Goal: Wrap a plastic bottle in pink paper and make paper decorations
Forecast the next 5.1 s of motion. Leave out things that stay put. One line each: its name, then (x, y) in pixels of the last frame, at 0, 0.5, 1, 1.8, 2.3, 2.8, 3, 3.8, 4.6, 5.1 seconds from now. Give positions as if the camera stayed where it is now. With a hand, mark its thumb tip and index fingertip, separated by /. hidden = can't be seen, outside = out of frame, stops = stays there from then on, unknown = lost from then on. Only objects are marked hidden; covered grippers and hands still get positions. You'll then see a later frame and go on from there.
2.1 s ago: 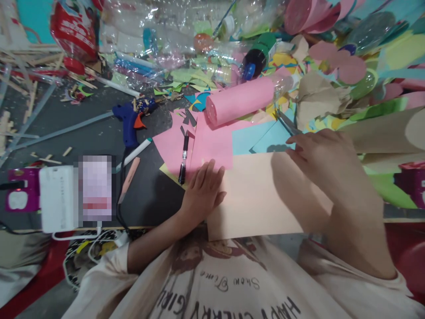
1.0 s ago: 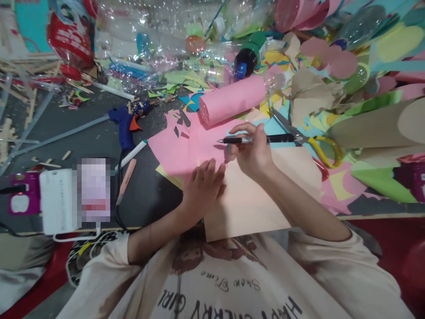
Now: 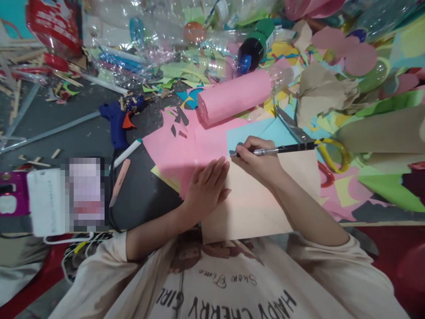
black pen: (272, 151) (270, 149) (270, 149) (243, 141) (232, 125) stops
large peach paper sheet: (256, 198) (257, 198) (257, 197) (258, 197) (256, 198) (255, 197) (256, 204) (259, 174) (261, 147) (251, 162)
left hand: (227, 187)/(227, 164) (227, 187)/(226, 163) (228, 187)/(227, 163) (228, 186)/(227, 163) (224, 180)/(221, 156) (213, 167)/(210, 147) (217, 170)/(219, 154) (209, 168)/(217, 169) (220, 185)/(215, 189) (201, 167)/(229, 190)
right hand: (233, 147)/(246, 158) (234, 149)/(246, 159) (235, 149)/(246, 158) (247, 135)/(251, 120) (243, 144)/(238, 150) (257, 159)/(248, 162) (264, 163)/(260, 171) (273, 149)/(253, 138) (216, 194)/(208, 162) (233, 193)/(227, 146)

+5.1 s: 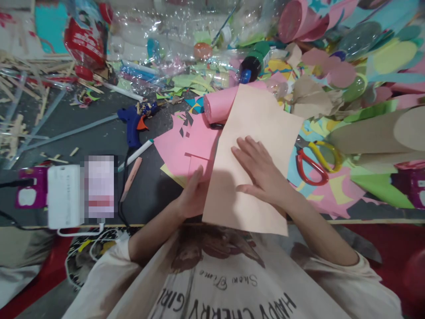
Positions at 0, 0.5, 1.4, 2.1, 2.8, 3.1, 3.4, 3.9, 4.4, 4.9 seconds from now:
large peach paper sheet: (252, 159) (253, 166) (242, 195) (234, 193) (232, 192) (232, 192) (231, 191) (230, 191) (232, 191) (229, 186)
left hand: (207, 164)/(232, 186) (222, 171)/(240, 191) (225, 161)/(225, 159) (213, 156)/(210, 150) (212, 155)/(208, 144) (212, 155)/(209, 143) (213, 155)/(209, 141) (212, 154)/(205, 160) (210, 154)/(202, 162) (201, 149)/(194, 157)
right hand: (236, 188)/(231, 146) (224, 206)/(224, 164) (234, 172)/(238, 171) (215, 152)/(219, 158) (213, 148)/(218, 152) (213, 148)/(216, 152) (213, 147)/(214, 151) (214, 147)/(214, 150) (211, 151)/(215, 155) (225, 152)/(228, 154)

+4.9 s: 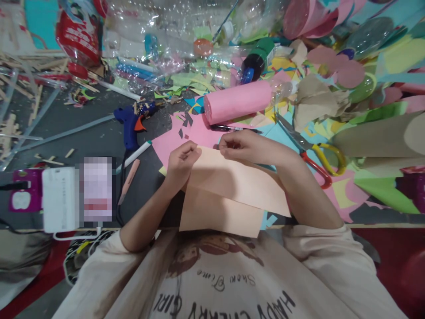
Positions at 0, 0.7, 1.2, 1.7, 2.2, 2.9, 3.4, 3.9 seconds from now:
large peach paper sheet: (229, 190) (227, 185) (234, 182) (239, 101) (245, 105) (235, 120) (227, 129) (229, 125)
left hand: (201, 151)/(194, 159) (196, 147)/(195, 154) (197, 145)/(196, 152) (181, 136)/(175, 133) (204, 147)/(207, 149) (210, 151)/(199, 127) (161, 135)/(197, 131) (184, 136)/(198, 139)
right hand: (225, 155)/(229, 157) (233, 153)/(239, 157) (276, 145)/(288, 153) (290, 103)/(293, 106) (340, 51)/(352, 21) (226, 125)/(230, 122) (195, 166)/(183, 146) (285, 150)/(277, 128)

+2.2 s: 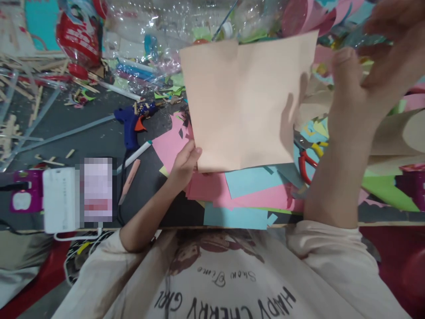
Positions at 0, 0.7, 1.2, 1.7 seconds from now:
large peach paper sheet: (244, 105) (235, 119) (226, 128) (229, 124)
left hand: (204, 147)/(207, 148) (210, 151)/(198, 127) (161, 135)/(197, 131) (184, 136)/(198, 139)
right hand: (338, 50)/(349, 21) (226, 125)/(230, 121) (195, 166)/(183, 146) (284, 149)/(276, 128)

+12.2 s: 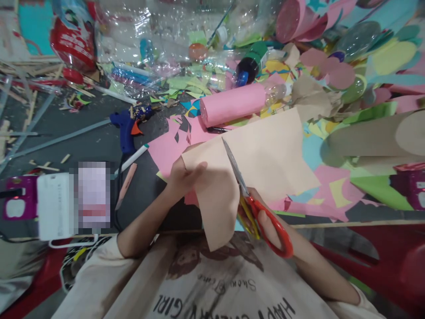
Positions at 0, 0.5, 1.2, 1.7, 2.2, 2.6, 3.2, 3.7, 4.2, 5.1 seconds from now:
large peach paper sheet: (249, 168) (250, 169) (252, 169) (278, 166) stops
small peach paper piece: hidden hidden hidden (208, 177) (209, 177) (208, 175) (196, 155) (214, 157) (214, 164) (215, 166)
scissors with red and yellow handles: (248, 200) (248, 199) (247, 197) (297, 192) (304, 174) (308, 164) stops
left hand: (210, 160)/(209, 154) (210, 159)/(205, 151) (211, 162)/(206, 157) (199, 153)/(196, 145) (204, 155)/(200, 151) (203, 153)/(202, 146) (185, 130)/(187, 128) (198, 146)/(202, 145) (210, 156)/(206, 139) (205, 154)/(207, 148)

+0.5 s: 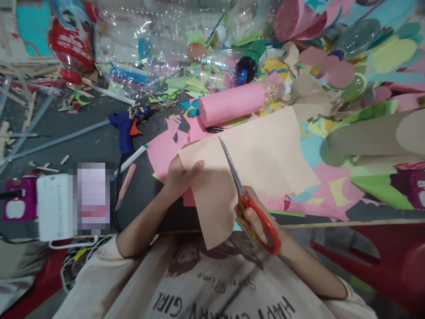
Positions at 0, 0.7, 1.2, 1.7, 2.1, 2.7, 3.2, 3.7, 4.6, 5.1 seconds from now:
large peach paper sheet: (249, 168) (251, 169) (277, 166) stops
small peach paper piece: hidden hidden (207, 177) (209, 177) (207, 175) (195, 155) (213, 157) (213, 165) stops
scissors with red and yellow handles: (247, 199) (246, 197) (297, 191) (304, 173) (308, 163) stops
left hand: (208, 159)/(204, 151) (210, 162)/(205, 157) (198, 153)/(195, 145) (203, 155)/(199, 151) (201, 153)/(201, 146) (184, 130)/(186, 128) (196, 146)/(201, 145) (209, 156)/(204, 139) (204, 154)/(206, 148) (204, 153)/(208, 149)

